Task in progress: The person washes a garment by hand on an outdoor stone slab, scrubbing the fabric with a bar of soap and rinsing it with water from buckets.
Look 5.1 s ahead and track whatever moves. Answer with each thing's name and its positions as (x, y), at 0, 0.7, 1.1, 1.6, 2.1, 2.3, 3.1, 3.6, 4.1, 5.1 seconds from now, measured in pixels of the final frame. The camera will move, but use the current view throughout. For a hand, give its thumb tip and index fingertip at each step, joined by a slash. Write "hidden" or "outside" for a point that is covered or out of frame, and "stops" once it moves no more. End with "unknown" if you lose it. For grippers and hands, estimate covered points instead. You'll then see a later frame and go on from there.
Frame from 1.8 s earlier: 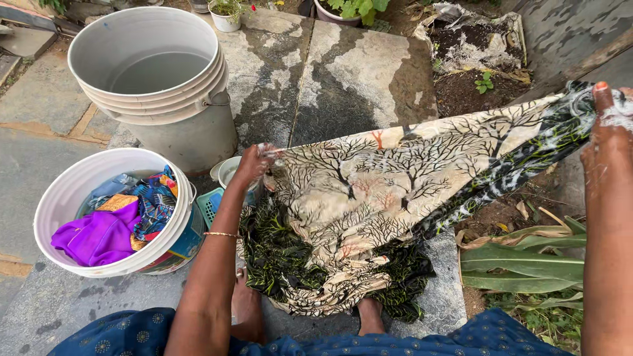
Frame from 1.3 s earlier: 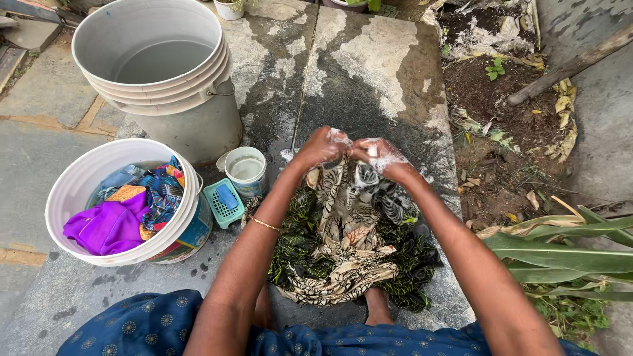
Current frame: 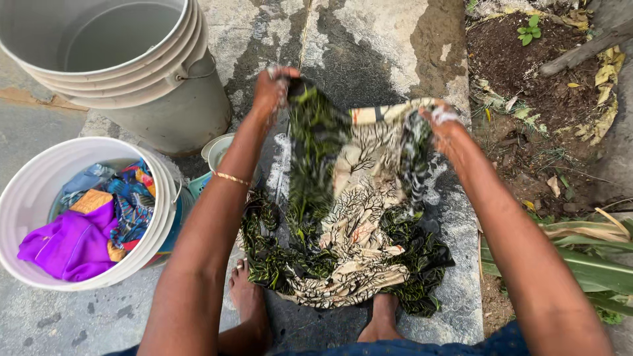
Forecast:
cream and dark green tree-print garment: (351, 208) (353, 187) (347, 166) (345, 171) (348, 150) (348, 154) (352, 126) (351, 121) (352, 124) (347, 126)
left hand: (284, 80)/(289, 72) (325, 173)/(308, 171) (292, 42)/(308, 53) (314, 168)/(307, 170) (303, 54)/(291, 49) (330, 147)/(319, 128) (336, 156)/(333, 138) (319, 128)/(315, 114) (309, 149)/(303, 130) (373, 203)/(373, 182)
right hand: (433, 97)/(441, 89) (386, 178)/(411, 165) (419, 63)/(418, 59) (367, 187)/(385, 179) (446, 80)/(421, 69) (368, 146)/(374, 121) (348, 154)/(358, 137) (348, 151)/(359, 135) (404, 185)/(411, 167) (395, 230)/(388, 207)

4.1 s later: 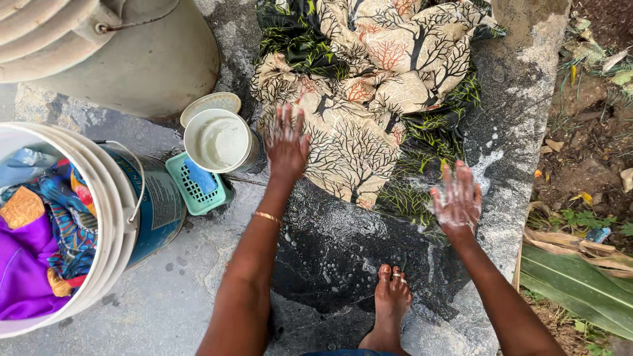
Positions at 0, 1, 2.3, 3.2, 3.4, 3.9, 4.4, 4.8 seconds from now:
cream and dark green tree-print garment: (371, 99) (364, 103) (362, 119) (373, 119) (370, 114) (361, 113) (363, 121) (366, 124)
oval off-white scrub brush: (210, 106) (210, 106) (211, 98) (377, 182) (369, 212) (343, 155) (298, 115) (336, 178)
left hand: (311, 134)/(303, 107) (388, 215)/(392, 187) (253, 103)/(243, 72) (385, 197)/(404, 177) (396, 225)/(409, 200) (358, 174)/(359, 152) (323, 141)/(326, 118) (347, 195)/(345, 183)
right hand: (431, 186)/(445, 163) (412, 243)/(408, 213) (411, 251)/(403, 238) (406, 234)/(429, 209) (390, 256)/(410, 228) (389, 256)/(392, 232) (402, 266)/(403, 242) (395, 260)/(420, 228)

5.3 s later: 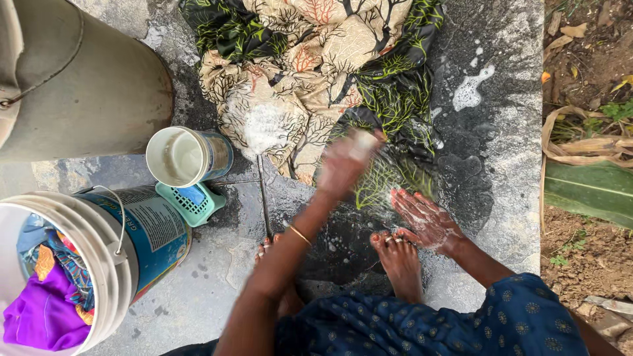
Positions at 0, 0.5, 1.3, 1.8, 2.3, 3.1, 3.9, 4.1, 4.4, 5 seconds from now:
cream and dark green tree-print garment: (321, 89) (323, 97) (317, 103) (315, 101) (313, 101) (313, 103) (310, 105) (316, 109) (310, 109) (313, 105)
oval off-white scrub brush: (362, 144) (416, 196) (296, 55) (389, 96) (417, 164) (319, 44) (392, 195) (291, 102) (342, 153) (323, 162)
left hand: (347, 154)/(367, 137) (400, 182)/(426, 171) (319, 75)/(325, 53) (380, 114)/(382, 106) (403, 143)/(424, 140) (341, 57)/(335, 33) (385, 184)/(389, 164) (303, 113)/(300, 93) (345, 159)/(336, 143) (325, 175)/(336, 151)
right hand: (399, 232)/(393, 203) (398, 243)/(387, 236) (404, 267)/(396, 251) (390, 240)/(382, 214) (392, 238)/(382, 212) (393, 239)/(383, 213) (394, 235)/(395, 211) (394, 235)/(394, 205) stops

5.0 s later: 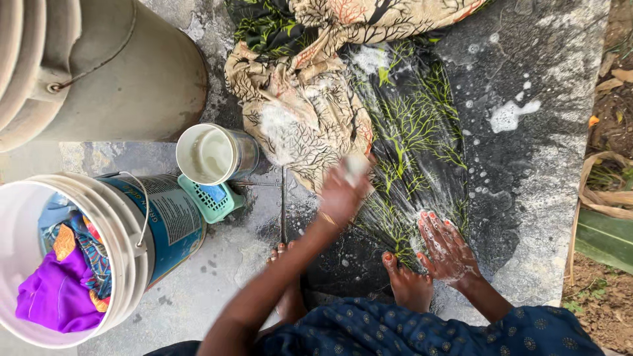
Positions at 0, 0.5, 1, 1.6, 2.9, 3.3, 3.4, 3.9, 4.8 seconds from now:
cream and dark green tree-print garment: (351, 109) (351, 103) (356, 110) (369, 110) (351, 117) (347, 113) (345, 114) (354, 118) (348, 94)
oval off-white scrub brush: (353, 170) (291, 107) (264, 95) (290, 86) (372, 110) (408, 87) (317, 42) (394, 65) (428, 81)
left hand: (352, 184)/(369, 160) (315, 124)/(313, 101) (287, 113)/(277, 98) (311, 92)/(297, 71) (387, 126)/(346, 106) (395, 110)/(421, 97) (325, 72)/(332, 32) (369, 86)/(400, 69) (427, 106)/(441, 78)
right hand: (418, 253)/(421, 220) (404, 233)/(397, 212) (454, 232)/(444, 226) (451, 261)/(447, 260) (443, 278)/(434, 274) (449, 285)/(440, 280) (445, 283)/(438, 279) (450, 297)/(446, 285) (399, 135)/(406, 109)

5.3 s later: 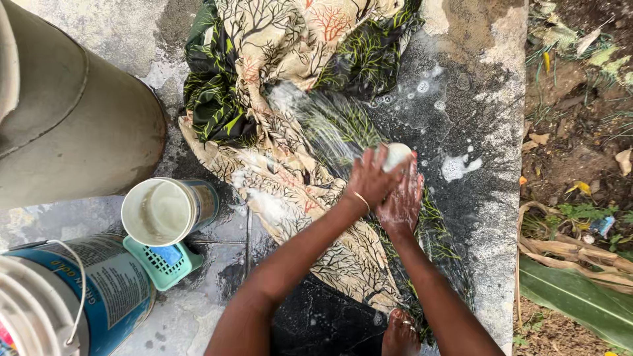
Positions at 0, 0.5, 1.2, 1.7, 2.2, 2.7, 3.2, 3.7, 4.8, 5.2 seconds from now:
cream and dark green tree-print garment: (307, 133) (309, 133) (312, 140) (311, 135) (310, 136) (333, 143) (337, 136) (334, 140) (353, 129) (352, 126)
oval off-white scrub brush: (394, 158) (378, 168) (316, 159) (358, 252) (384, 206) (325, 137) (231, 120) (227, 118) (202, 101) (324, 172)
left hand: (395, 165)/(390, 135) (371, 167)/(382, 148) (313, 174)/(315, 153) (354, 255)/(376, 244) (375, 211)/(387, 193) (342, 153)/(321, 140) (257, 130)/(241, 103) (248, 136)/(248, 107) (230, 117)/(223, 82) (312, 184)/(332, 164)
right hand: (376, 183)/(403, 158) (367, 186)/(405, 155) (395, 177)/(420, 155) (326, 160)/(323, 137) (358, 132)/(371, 102) (448, 122)/(459, 118) (396, 126)/(415, 93) (361, 151)/(372, 116) (403, 234)/(392, 220) (351, 175)/(360, 145)

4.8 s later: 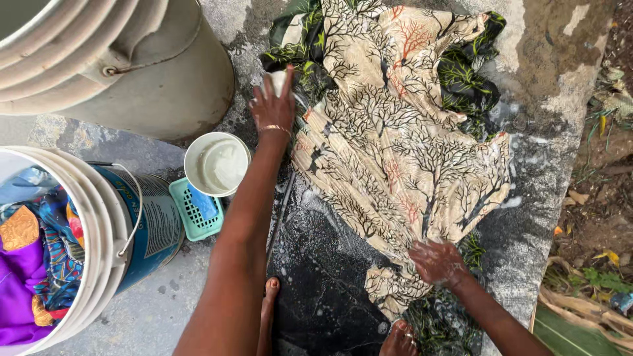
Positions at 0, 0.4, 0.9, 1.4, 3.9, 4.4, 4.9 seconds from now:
cream and dark green tree-print garment: (396, 148) (401, 143) (407, 144) (400, 149) (394, 160) (394, 164) (398, 159)
oval off-white scrub brush: (278, 84) (365, 177) (368, 146) (356, 150) (396, 82) (357, 95) (362, 110)
left hand: (296, 105)/(302, 72) (350, 185)/(374, 172) (358, 148)/(353, 122) (308, 178)/(324, 155) (296, 265)/(323, 245) (297, 278)/(319, 263) (304, 279)/(318, 267)
right hand: (420, 257)/(412, 241) (388, 188)/(402, 162) (361, 176)/(372, 138) (355, 170)/(353, 132) (380, 100)/(391, 71) (335, 110)/(343, 81) (347, 130)/(350, 107)

